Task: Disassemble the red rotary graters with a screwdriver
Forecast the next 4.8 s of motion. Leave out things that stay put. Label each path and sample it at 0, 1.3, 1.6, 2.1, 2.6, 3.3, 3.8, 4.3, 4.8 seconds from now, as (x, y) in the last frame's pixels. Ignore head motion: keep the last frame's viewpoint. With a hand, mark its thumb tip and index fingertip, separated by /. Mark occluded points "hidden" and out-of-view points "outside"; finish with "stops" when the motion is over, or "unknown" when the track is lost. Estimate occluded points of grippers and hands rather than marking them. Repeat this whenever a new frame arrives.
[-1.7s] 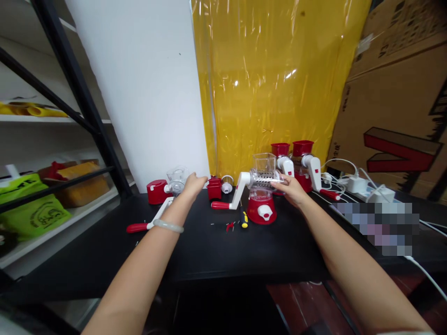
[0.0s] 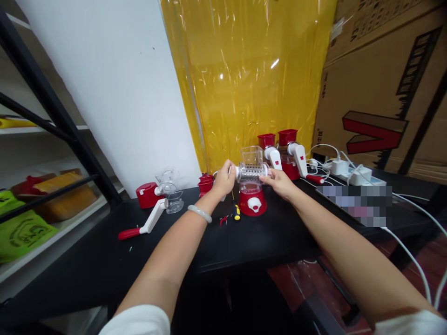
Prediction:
white crank handle with red grip: (231, 179) (189, 195) (196, 204) (200, 217) (197, 218) (195, 212) stops
metal grater drum: (251, 172) (257, 172) (257, 173) (272, 174) (243, 176) (208, 179) (207, 181) (228, 178) (230, 177)
left hand: (234, 166)/(235, 171) (193, 160)/(195, 172) (200, 170)/(202, 183) (210, 198)/(203, 193) (203, 203)/(205, 201) (215, 193)/(208, 176) (213, 192)/(199, 177) (233, 184)/(227, 172) (239, 181)/(233, 176)
right hand: (257, 178)/(258, 178) (263, 178)/(262, 176) (262, 178)/(261, 176) (281, 173)/(280, 174) unknown

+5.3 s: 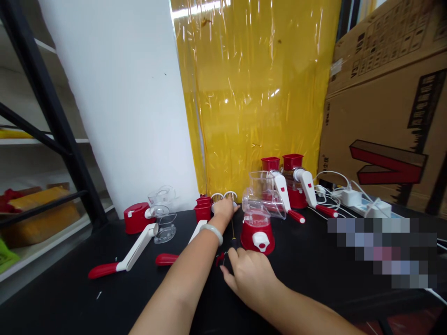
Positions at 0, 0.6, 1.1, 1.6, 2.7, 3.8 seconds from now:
red grater base with white knob: (258, 236) (258, 236) (258, 236) (258, 236) (257, 219) (257, 216)
clear plastic grater housing: (261, 195) (261, 195) (261, 195) (258, 195) (254, 188) (262, 183)
black and yellow screwdriver: (235, 244) (236, 254) (239, 253) (243, 251) (258, 252) (258, 252)
left hand: (237, 206)/(230, 197) (236, 210)/(230, 197) (241, 201)/(237, 193) (264, 209)/(249, 188) (262, 226)/(250, 205) (263, 225)/(253, 206)
right hand: (229, 265)/(233, 263) (235, 272)/(232, 267) (240, 273)/(238, 266) (247, 266)/(242, 255) (245, 172)/(259, 159) (258, 162)/(264, 158)

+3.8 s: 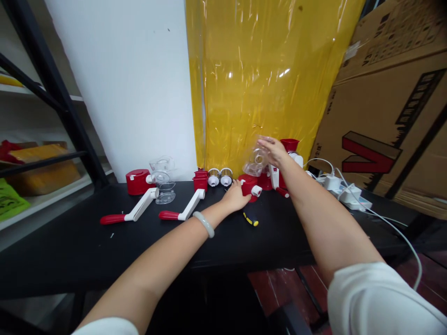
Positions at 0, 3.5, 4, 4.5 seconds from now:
red grater base with white knob: (249, 189) (116, 192) (108, 195) (118, 193)
clear plastic grater housing: (257, 161) (256, 187) stops
left hand: (252, 196)/(246, 181) (128, 202)/(107, 184) (118, 204)/(97, 184) (129, 201)/(107, 182)
right hand: (256, 141)/(262, 139) (257, 178)/(260, 165) stops

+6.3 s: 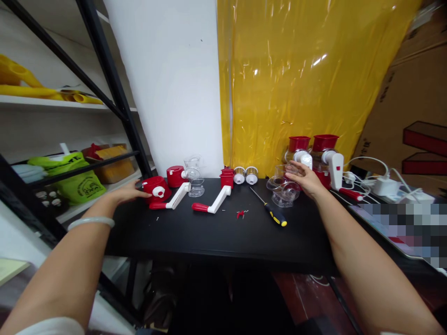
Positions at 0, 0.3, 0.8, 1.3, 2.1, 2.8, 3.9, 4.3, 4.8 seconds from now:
white crank handle with red grip: (218, 201) (218, 201) (218, 201) (218, 201) (221, 195) (219, 202) (213, 186) (215, 184) (214, 182)
clear plastic grater housing: (284, 186) (284, 186) (284, 186) (284, 185) (280, 179) (274, 176) (266, 171) stops
black and yellow screwdriver: (272, 211) (272, 211) (272, 211) (272, 211) (272, 211) (272, 211) (272, 208) (274, 183) (278, 183)
right hand: (286, 175)/(289, 162) (286, 174)/(289, 162) (286, 174)/(288, 161) (281, 175)/(289, 159) (275, 178)/(296, 159) (270, 183)/(286, 172) (271, 213)/(279, 211) (270, 188)/(276, 189) (273, 182)/(278, 182)

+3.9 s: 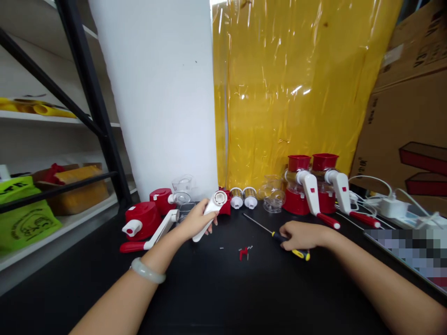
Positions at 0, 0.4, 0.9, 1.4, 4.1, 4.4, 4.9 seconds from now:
white crank handle with red grip: (209, 215) (211, 213) (211, 210) (209, 209) hidden hidden (200, 203)
black and yellow screwdriver: (281, 240) (282, 209) (286, 209) (282, 215) (279, 217) stops
left hand: (220, 212)/(215, 209) (224, 210)/(220, 205) (219, 207)/(213, 202) (217, 209)/(209, 202) unknown
right hand: (283, 249)/(292, 245) (280, 217)/(286, 217) (284, 210)/(289, 209) (282, 217)/(285, 215) (279, 218)/(283, 218) stops

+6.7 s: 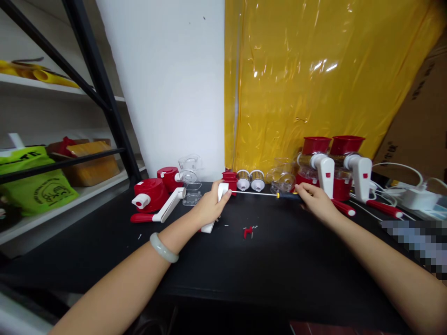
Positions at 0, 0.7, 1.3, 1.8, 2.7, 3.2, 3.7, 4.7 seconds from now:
white crank handle with red grip: (217, 205) (216, 207) (215, 205) (213, 183) (216, 184) (218, 185) (219, 192) (221, 194)
black and yellow screwdriver: (285, 195) (284, 194) (284, 191) (298, 195) (296, 192) (290, 191) (290, 192) (285, 197)
left hand: (231, 190)/(225, 183) (230, 192)/(226, 188) (227, 186)/(225, 184) (214, 191)/(202, 163) unknown
right hand: (293, 185)/(297, 197) (291, 188)/(295, 192) (293, 186)/(297, 186) (323, 188)/(314, 192) (312, 189)/(314, 187) (303, 178)/(301, 191) (303, 181)/(302, 191) (292, 187)/(291, 202)

